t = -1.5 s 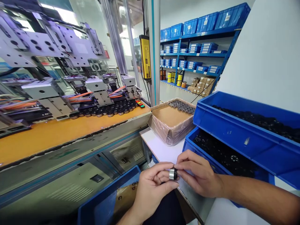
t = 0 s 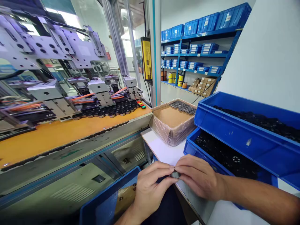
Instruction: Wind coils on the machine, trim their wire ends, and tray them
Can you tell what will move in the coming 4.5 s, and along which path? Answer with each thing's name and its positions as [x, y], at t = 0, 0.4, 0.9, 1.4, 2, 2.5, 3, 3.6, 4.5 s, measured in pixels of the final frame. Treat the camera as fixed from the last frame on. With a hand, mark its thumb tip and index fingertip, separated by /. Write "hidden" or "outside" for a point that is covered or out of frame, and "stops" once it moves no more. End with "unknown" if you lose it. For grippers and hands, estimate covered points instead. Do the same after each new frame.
silver stator core: [175, 175] [169, 176] [160, 174] [152, 169] [167, 176] [166, 176] [167, 181] [171, 181] [173, 177]
black plastic end cap: [175, 172] [166, 176] [158, 174] hidden hidden hidden hidden hidden hidden
black plastic end cap: hidden hidden hidden [214, 114] [173, 178] [173, 178] [172, 182] [176, 182] [172, 172]
left hand: [176, 178]/[176, 172] [177, 187]/[168, 173] [170, 184]/[165, 169] [159, 177]/[156, 162] [171, 190]/[171, 168] [176, 190]/[173, 169] [175, 194]/[172, 172] [180, 193]/[173, 175] [168, 176]/[174, 160]

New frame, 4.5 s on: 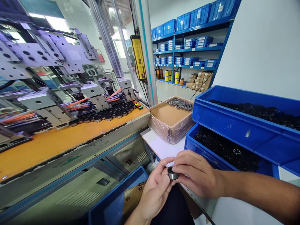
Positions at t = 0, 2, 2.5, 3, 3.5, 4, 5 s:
silver stator core: hidden hidden hidden [180, 116] [156, 163] [170, 174] [171, 177]
black plastic end cap: hidden hidden hidden hidden [183, 150] [174, 173] [175, 178]
left hand: [168, 174]/[173, 158] [154, 110]/[153, 109] [188, 111]/[187, 109] [181, 117]/[180, 116] [164, 170]/[159, 157] [179, 183]/[174, 168] [180, 188]/[174, 168]
right hand: [180, 177]/[174, 173] [209, 149]/[207, 154] [209, 146]/[206, 152] [213, 140]/[206, 146] [186, 150]/[186, 152] [178, 176]/[175, 180] [179, 178]/[174, 173]

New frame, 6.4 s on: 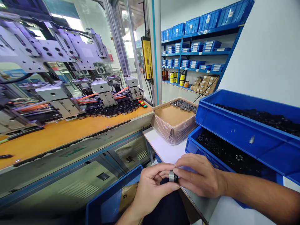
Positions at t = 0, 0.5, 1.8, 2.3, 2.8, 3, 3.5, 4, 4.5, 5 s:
silver stator core: [172, 176] [172, 178] [163, 173] [159, 172] [153, 169] [156, 169] [166, 175] [168, 175] [169, 178] [175, 180]
black plastic end cap: [176, 178] [176, 178] [160, 171] [156, 173] hidden hidden hidden hidden hidden hidden
black plastic end cap: hidden hidden hidden hidden [250, 115] [225, 112] [171, 176] [172, 175] [173, 179] [176, 176]
left hand: [180, 188]/[176, 168] [180, 190]/[177, 169] [170, 182]/[161, 173] [167, 182]/[163, 166] [159, 175]/[157, 163] [162, 176]/[159, 162] [175, 187]/[170, 166] [177, 187]/[172, 166] [177, 191]/[172, 169] [183, 191]/[177, 170]

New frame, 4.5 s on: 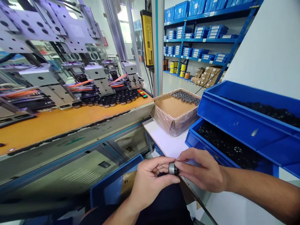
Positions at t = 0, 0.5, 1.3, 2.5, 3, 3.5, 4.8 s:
silver stator core: [172, 168] [178, 170] outside [81, 116] [109, 102] hidden hidden
black plastic end cap: [176, 169] [180, 167] outside hidden hidden hidden hidden
black-handled wire cutters: [2, 145] [2, 145] [2, 145] [2, 145] [2, 145] [2, 145] outside
left hand: [180, 181]/[176, 160] [187, 181]/[181, 161] outside/[145, 202] unknown
right hand: [182, 171]/[176, 166] [187, 175]/[182, 168] outside [85, 121]/[83, 118] [111, 109]/[108, 103] outside/[2, 118] outside

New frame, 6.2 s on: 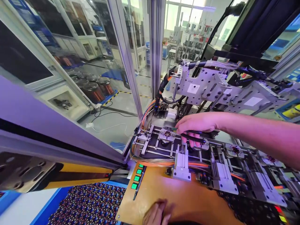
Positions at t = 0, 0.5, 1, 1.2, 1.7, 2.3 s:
black-handled wire cutters: [180, 133] [181, 135] [181, 135] [180, 136] [174, 121] [218, 147]
right hand: [177, 135]/[181, 140] [173, 138]/[178, 140] [174, 139]/[178, 141] [173, 137]/[178, 141] [179, 128]/[181, 132] [220, 149]/[223, 154]

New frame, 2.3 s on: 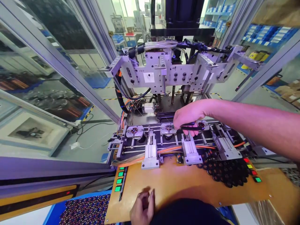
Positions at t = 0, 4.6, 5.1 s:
black-handled wire cutters: [182, 128] [256, 126] [187, 185]
right hand: [176, 131]/[180, 133] [262, 137]/[249, 130] [187, 192]/[181, 192]

